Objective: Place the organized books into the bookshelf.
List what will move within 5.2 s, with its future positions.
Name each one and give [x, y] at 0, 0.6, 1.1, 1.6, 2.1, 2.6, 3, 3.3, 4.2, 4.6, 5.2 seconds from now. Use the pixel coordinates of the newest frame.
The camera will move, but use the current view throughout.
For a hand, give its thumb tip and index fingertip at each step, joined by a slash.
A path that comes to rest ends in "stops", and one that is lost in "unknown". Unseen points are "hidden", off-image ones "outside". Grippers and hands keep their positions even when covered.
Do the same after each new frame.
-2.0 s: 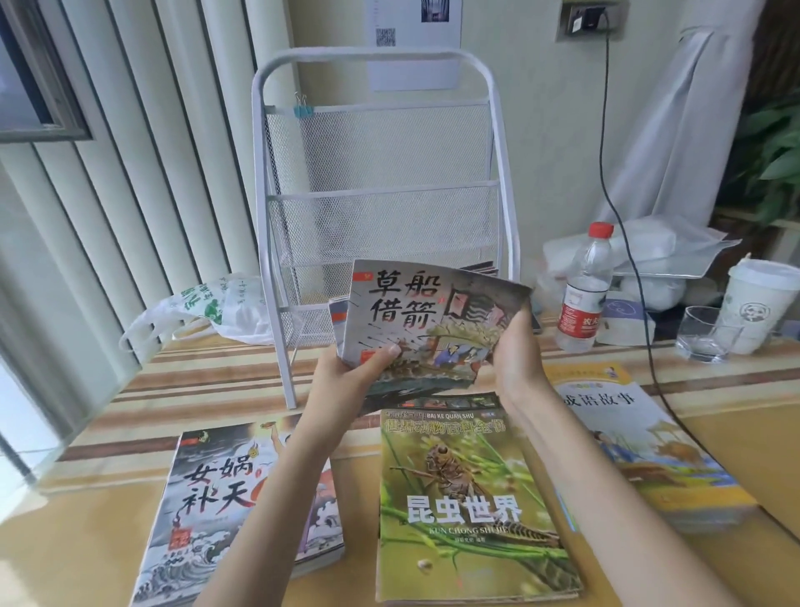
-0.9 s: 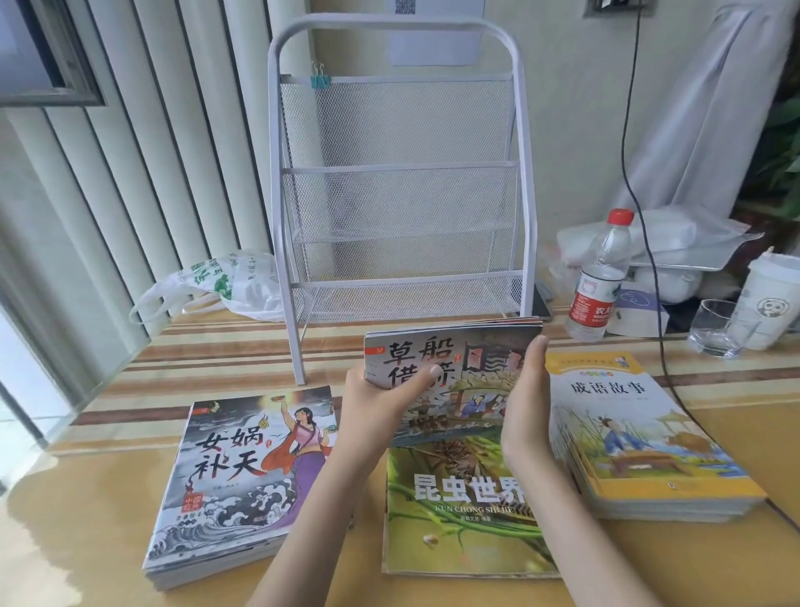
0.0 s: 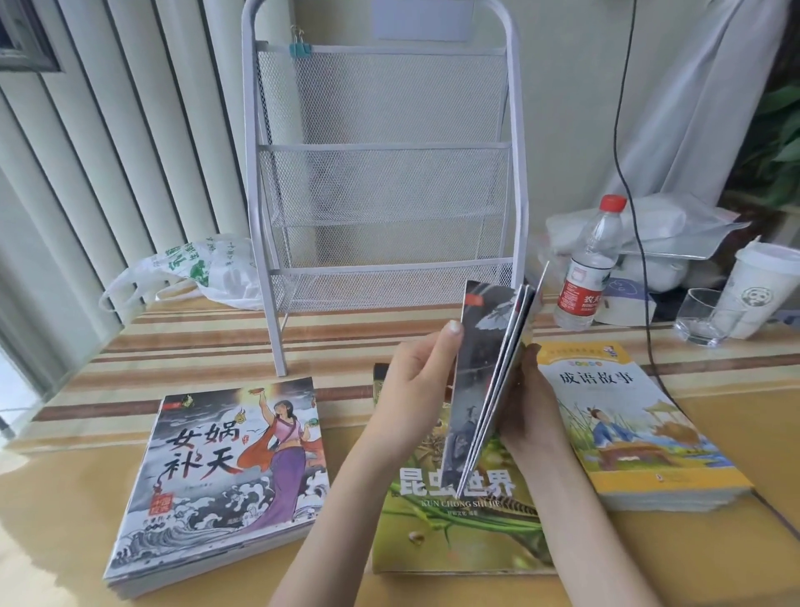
gray picture books with boat cover (草船借箭): [488, 382] [479, 380] [441, 377] [350, 359] [243, 455] [242, 456] [250, 455] [245, 455] [237, 452] [237, 422] [222, 412]
left hand: [463, 309]/[471, 374] [452, 307]/[464, 352] [441, 344]/[408, 318] [330, 330]/[275, 309] [203, 427]/[155, 416] [182, 437]/[151, 405] [257, 401]/[204, 368] [219, 425]/[145, 404] [182, 451]/[189, 432] [169, 418]/[155, 383] [131, 343]/[150, 336]
right hand: [530, 340]/[487, 336] [529, 342]/[492, 338] [516, 303]/[513, 291] [387, 317]/[419, 296] [271, 406]/[325, 379] [275, 411]/[317, 365] [313, 409]/[339, 368] [292, 427]/[317, 381] [287, 423]/[316, 377] [289, 402]/[317, 344] [264, 318]/[265, 309]

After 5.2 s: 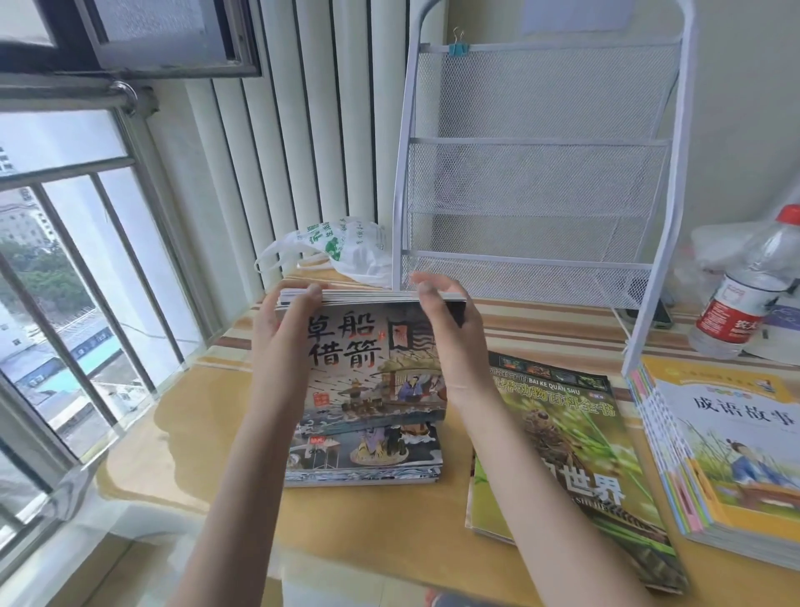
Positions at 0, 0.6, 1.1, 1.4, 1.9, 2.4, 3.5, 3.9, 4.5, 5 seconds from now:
gray picture books with boat cover (草船借箭): [372, 357] [374, 357] [489, 36] [501, 39] [483, 129] [472, 146] stops
stack of gray folk tale books (岳母刺字): [365, 448] [365, 448] [365, 448] hidden hidden hidden [376, 395] [354, 431] [366, 373] [352, 400]
left hand: [318, 289]/[327, 288] [327, 288]/[328, 334] outside outside [469, 43]/[451, 70] [443, 76]/[430, 100] [333, 346]/[298, 337] [314, 361]/[313, 365] [349, 314]/[333, 301] [340, 286]/[338, 284]
right hand: [415, 286]/[408, 280] [454, 273]/[435, 322] outside outside [506, 84]/[514, 77] [482, 94]/[514, 87] [392, 381]/[417, 365] [391, 395]/[418, 376] [414, 334]/[416, 330] [436, 288]/[433, 313]

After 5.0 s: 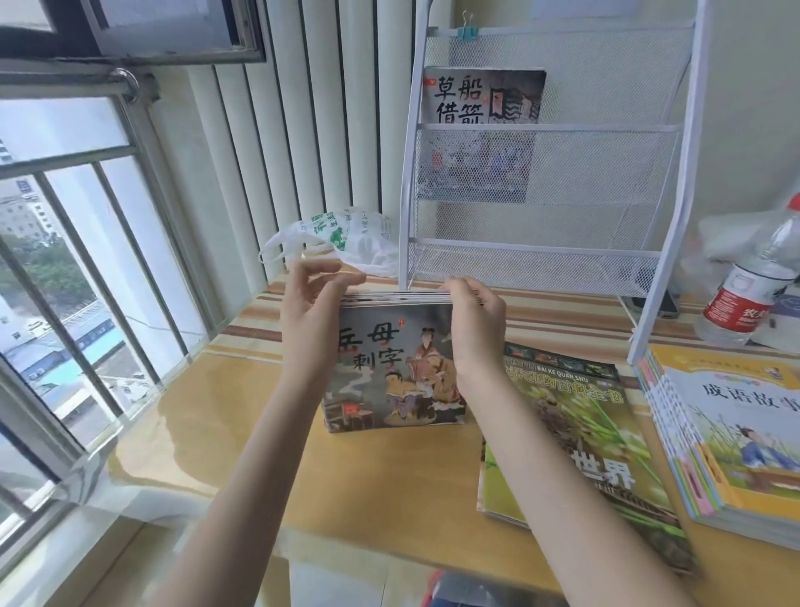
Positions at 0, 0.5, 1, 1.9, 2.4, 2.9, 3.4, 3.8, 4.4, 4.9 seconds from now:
stack of gray folk tale books (岳母刺字): [395, 363] [400, 353] [561, 94] [617, 97] [616, 98] [613, 117] stops
left hand: [352, 270]/[350, 268] [385, 324]/[371, 321] [546, 66]/[499, 79] [613, 77]/[565, 21] [600, 50]/[566, 3] [598, 51]/outside [600, 60]/[600, 23] [598, 64]/[597, 22] [585, 58]/[578, 35] [587, 73]/[579, 20]
right hand: [448, 274]/[445, 298] [461, 256]/[456, 292] outside/[562, 23] outside/[625, 25] [633, 3]/[630, 18] [617, 27]/[623, 56] [619, 32]/[625, 65] [629, 34]/[636, 66] [624, 37]/[629, 30] [599, 80]/[616, 38]

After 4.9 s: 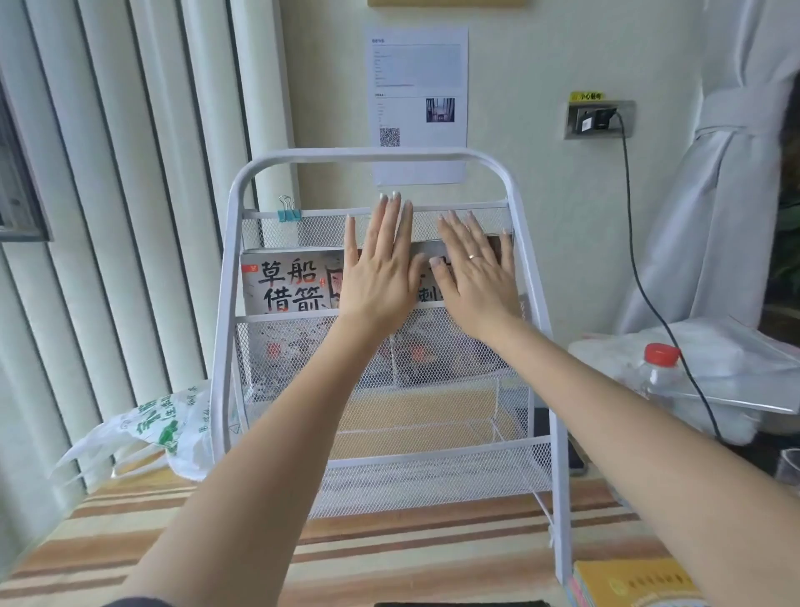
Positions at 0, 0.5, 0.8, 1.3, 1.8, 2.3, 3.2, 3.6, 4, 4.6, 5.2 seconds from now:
green insect books (昆虫世界): outside outside outside outside outside outside [305, 381] [310, 392] [312, 393] [311, 396] [309, 406]
left hand: [421, 252]/[402, 204] [410, 384]/[380, 332] [467, 480]/[430, 404] outside/[456, 560] outside [410, 574]/[386, 548] [278, 281]/[246, 289] [295, 333]/[227, 326] [279, 329]/[222, 296] [234, 337]/[208, 296] [226, 348]/[193, 302]
right hand: [436, 257]/[442, 217] [452, 361]/[465, 304] [487, 468]/[488, 407] outside/[506, 578] outside/[525, 579] [555, 578]/[537, 556] [399, 282]/[402, 292] [367, 337]/[381, 362] [377, 359]/[390, 379] [381, 412]/[412, 464] [381, 421]/[414, 474]

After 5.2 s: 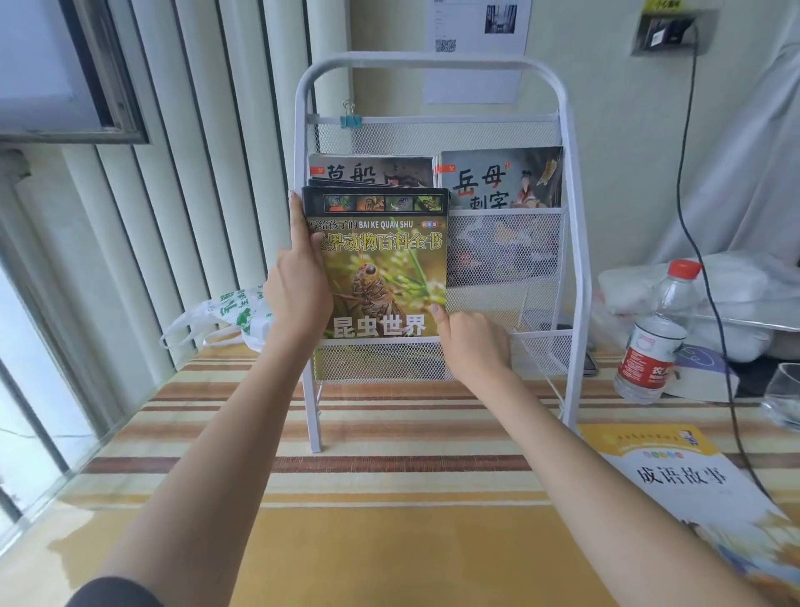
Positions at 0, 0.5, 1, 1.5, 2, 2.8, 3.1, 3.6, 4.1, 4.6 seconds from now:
yellow idiom storybooks (成语故事): [694, 507] [694, 507] [693, 529] [703, 534] [761, 510] [605, 320] [530, 230] [530, 237] [520, 288] [564, 359]
left hand: [316, 231]/[290, 192] [543, 393]/[541, 345] [623, 444]/[604, 451] [644, 440]/[622, 453] [762, 406]/[667, 386] [586, 310]/[521, 289] [524, 205]/[471, 206] [515, 221]/[463, 219] [479, 229]/[431, 196] [332, 313]/[283, 310]
right hand: [433, 300]/[455, 344] [627, 364]/[639, 358] [714, 482]/[731, 515] [737, 488]/[755, 535] outside/[785, 425] [690, 253]/[637, 259] [560, 158]/[559, 171] [559, 172]/[571, 176] [566, 194]/[549, 188] [571, 314]/[565, 340]

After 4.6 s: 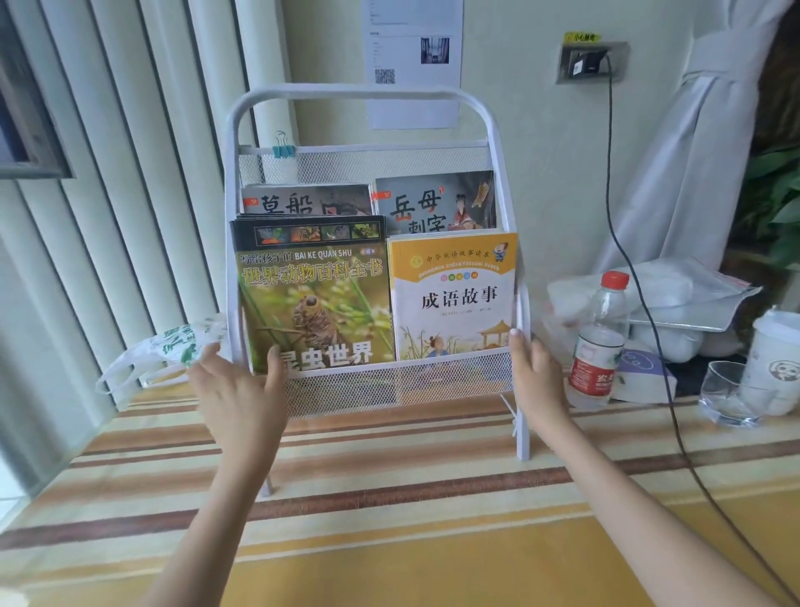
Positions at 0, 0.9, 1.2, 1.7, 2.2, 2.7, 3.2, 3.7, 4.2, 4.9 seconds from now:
gray picture books with boat cover (草船借箭): [306, 202] [306, 202] [306, 202] [306, 202] [306, 202] [306, 202] [284, 217] [285, 218] [297, 217] [297, 219]
stack of gray folk tale books (岳母刺字): [435, 207] [435, 207] [435, 207] [435, 207] [487, 223] stops
white mesh book rack: [375, 273] [388, 310] [391, 316] stops
left hand: [272, 347]/[219, 347] [210, 428]/[202, 447] [203, 440]/[192, 461] [212, 433]/[189, 459] [194, 367]/[207, 382] [200, 349]/[163, 337] [358, 187]/[366, 183] [351, 184]/[363, 189] [353, 204]/[364, 181] [357, 203]/[362, 177]
right hand: [513, 330]/[511, 356] [566, 384]/[561, 424] [586, 406]/[571, 427] [381, 244]/[403, 205] [366, 194]/[389, 155] [388, 194]/[386, 180] [392, 182]/[388, 177] [386, 178]/[389, 175] [395, 153]/[402, 182] [373, 186]/[380, 178]

